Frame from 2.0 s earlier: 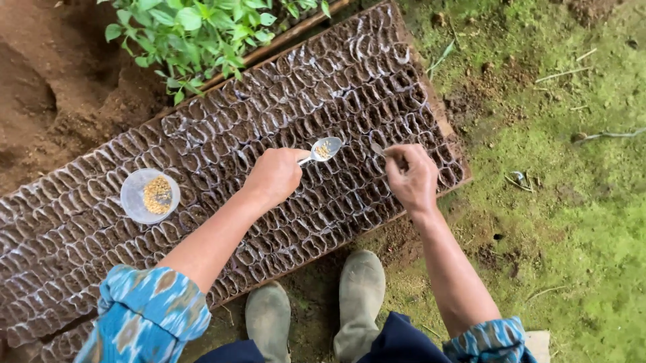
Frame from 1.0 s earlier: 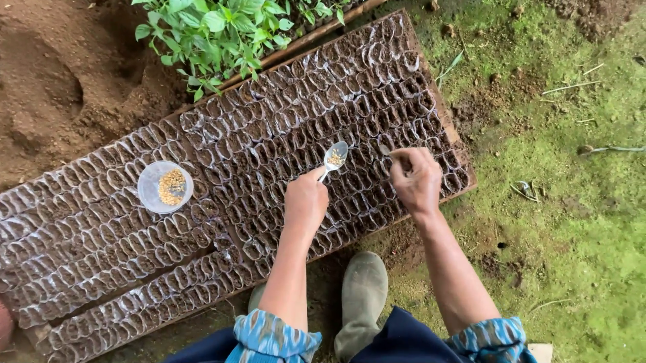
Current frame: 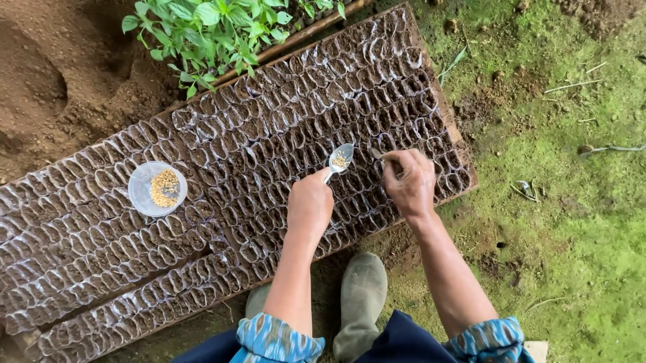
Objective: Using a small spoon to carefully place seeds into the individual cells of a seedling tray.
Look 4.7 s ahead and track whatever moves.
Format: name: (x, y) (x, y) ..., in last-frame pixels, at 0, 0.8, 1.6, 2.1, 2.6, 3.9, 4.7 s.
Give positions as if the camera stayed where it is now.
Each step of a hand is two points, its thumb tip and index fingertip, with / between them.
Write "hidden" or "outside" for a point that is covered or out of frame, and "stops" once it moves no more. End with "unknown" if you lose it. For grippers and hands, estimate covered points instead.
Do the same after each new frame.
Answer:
metal spoon with seeds: (339, 160) (343, 163) (362, 169) (364, 167) (361, 165) (353, 161) (355, 160)
small muddy spoon: (378, 153) (379, 155) (380, 157) (378, 157) (382, 154) (379, 151) (400, 149)
left hand: (323, 187)/(329, 172) (326, 189)/(334, 175) (343, 194)/(352, 179) (347, 193)/(355, 177) (346, 194)/(353, 177) (339, 191)/(346, 174) (340, 189)/(348, 172)
right hand: (389, 160)/(385, 157) (387, 160)/(382, 156) (393, 167)/(389, 158) (396, 161)/(390, 154) (400, 161)/(395, 153) (394, 158)/(390, 152) (416, 157)/(411, 153)

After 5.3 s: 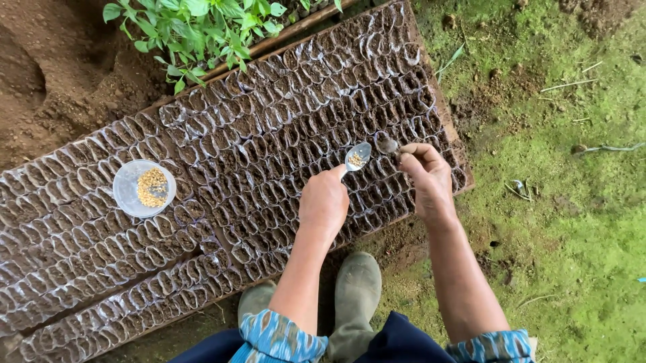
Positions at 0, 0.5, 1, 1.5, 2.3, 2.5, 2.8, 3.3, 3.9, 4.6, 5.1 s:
metal spoon with seeds: (355, 159) (356, 159) (359, 161) (360, 161) (359, 160) (356, 160) (359, 156) (364, 156) (374, 161) stops
small muddy spoon: (389, 146) (459, 177) (470, 173) (464, 165) (487, 166) (515, 173) (465, 143) (439, 150) hidden hidden hidden
left hand: (340, 186)/(349, 171) (338, 189)/(346, 173) (341, 189)/(349, 174) (341, 189)/(349, 174) (340, 189)/(347, 173) (336, 187)/(343, 170) (340, 184)/(348, 169) (344, 183)/(353, 167) (356, 188)/(364, 172) stops
right hand: (403, 158)/(403, 148) (460, 185)/(457, 164) (490, 165)/(467, 173) (467, 175)/(471, 153) (491, 169)/(495, 142) (565, 155)/(521, 166) (478, 142)/(472, 121) (439, 158)/(443, 140) (396, 164)/(389, 137) (392, 163)/(385, 136) (404, 155)/(399, 131)

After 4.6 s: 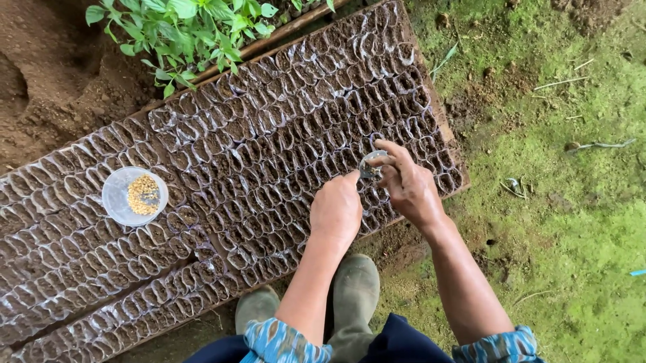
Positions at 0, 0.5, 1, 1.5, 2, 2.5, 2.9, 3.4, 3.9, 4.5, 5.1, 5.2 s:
metal spoon with seeds: (369, 166) (369, 166) (348, 165) (349, 165) (352, 165) (349, 165) (359, 164) (363, 163) (365, 160) (361, 160) (355, 158) (355, 157)
small muddy spoon: hidden hidden (409, 148) (373, 151) (363, 153) (373, 149) (371, 153) (383, 146) (385, 147) (387, 144) (381, 146) (380, 146)
left hand: (351, 195)/(361, 178) (351, 192)/(360, 177) (328, 195)/(339, 181) (328, 193)/(340, 177) (331, 194)/(344, 177) (329, 195)/(341, 178) (337, 191)/(349, 172) (343, 194)/(352, 175) (346, 191)/(357, 172) (345, 189)/(353, 172) (336, 186)/(346, 168) (337, 186)/(346, 169)
right hand: (385, 167)/(377, 140) (397, 159)/(391, 134) (416, 152)/(410, 146) (381, 159)/(380, 149) (369, 158)/(370, 150) (382, 156)/(381, 146) (381, 160)/(379, 150) (393, 153)/(390, 143) (393, 152)/(393, 143) (396, 151)/(394, 142) (392, 154)/(389, 145) (388, 153)/(386, 145)

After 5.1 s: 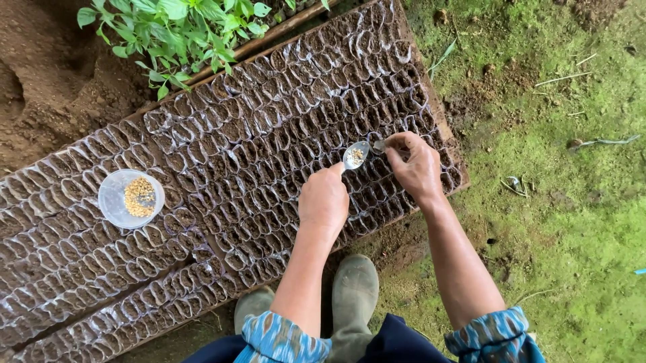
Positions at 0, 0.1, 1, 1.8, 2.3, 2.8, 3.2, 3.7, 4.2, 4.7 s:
metal spoon with seeds: (353, 157) (353, 157) (347, 156) (338, 154) (349, 159) (370, 154) (371, 154) (369, 154) (378, 154) (379, 153)
small muddy spoon: (380, 145) (379, 145) (385, 145) (366, 150) (402, 138) (401, 139) (387, 140) (390, 140) (390, 145) (396, 143)
left hand: (334, 186)/(345, 167) (335, 186)/(344, 168) (331, 186)/(338, 169) (320, 184)/(330, 167) (331, 188)/(341, 170) (350, 180)/(359, 165) (351, 182)/(360, 168) (351, 181)/(358, 169) (356, 183)/(367, 167) (358, 184)/(368, 168)
right hand: (391, 152)/(387, 143) (387, 152)/(385, 143) (388, 148)/(387, 144) (374, 153)/(371, 149) (407, 144)/(408, 134) (408, 148)/(408, 138) (395, 148)/(393, 139) (399, 146)/(398, 136) (399, 152)/(396, 142) (408, 150)/(404, 138)

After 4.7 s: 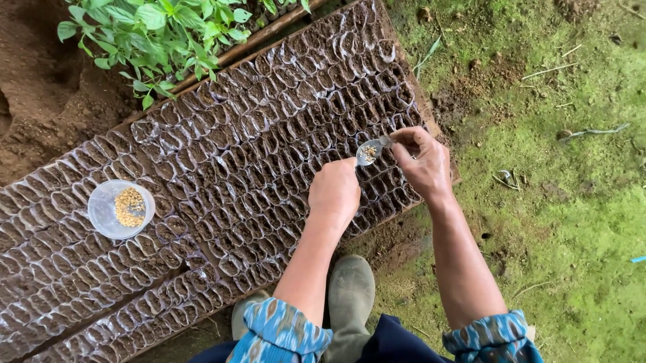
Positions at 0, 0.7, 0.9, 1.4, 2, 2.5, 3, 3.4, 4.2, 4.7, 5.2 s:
metal spoon with seeds: (367, 153) (368, 152) (368, 151) (363, 148) (366, 146) (363, 146) (365, 146) (363, 146) (360, 146) (371, 144) (374, 142)
small muddy spoon: (385, 142) (382, 143) (383, 142) (395, 131) (381, 134) (386, 132) (385, 132) (390, 132) (382, 134) (388, 137) (392, 134)
left hand: (348, 184)/(358, 168) (350, 181)/(359, 165) (349, 179)/(359, 164) (350, 174)/(356, 166) (351, 172)/(356, 170) (347, 172)/(351, 169) (349, 173)/(355, 172) (346, 172)/(350, 168) (348, 167)/(348, 171) (360, 161)/(360, 169) (361, 160)/(362, 166)
right hand: (397, 148)/(392, 137) (394, 150)/(390, 139) (395, 146)/(391, 137) (405, 138)/(403, 128) (391, 139)/(387, 129) (397, 138)/(393, 128) (396, 136)/(393, 127) (402, 136)/(398, 126) (389, 138)/(386, 132) (397, 144)/(394, 134) (402, 139)/(401, 128)

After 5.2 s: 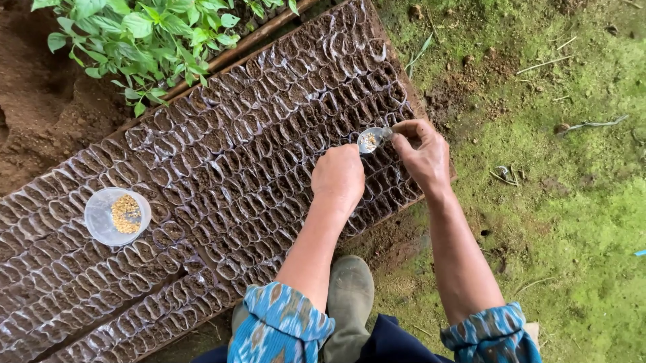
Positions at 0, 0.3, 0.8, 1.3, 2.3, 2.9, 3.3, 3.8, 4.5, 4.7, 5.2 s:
metal spoon with seeds: (368, 141) (368, 137) (368, 133) (364, 132) (377, 137) (379, 131) (378, 130) (373, 132) (371, 131) (371, 131) (381, 130)
small muddy spoon: (387, 133) (398, 124) (385, 127) (387, 128) (395, 127) (400, 123) (398, 123) (400, 122) (396, 124) (396, 120) (402, 124)
left hand: (356, 160)/(357, 166) (353, 163)/(357, 165) (354, 159)/(358, 160) (351, 158)/(355, 160) (361, 161)/(363, 163) (360, 160)/(364, 159) (362, 157)/(366, 157) (357, 159)/(360, 160) (354, 160)/(358, 158) (354, 160)/(359, 157) (364, 155)/(367, 154)
right hand: (397, 138)/(395, 127) (406, 132)/(405, 121) (396, 132)/(394, 121) (396, 133)/(395, 123) (405, 134)/(403, 123) (409, 130)/(407, 121) (406, 130)/(405, 120) (409, 128)/(407, 119) (403, 130)/(402, 122) (403, 125)/(402, 119) (411, 132)/(410, 121)

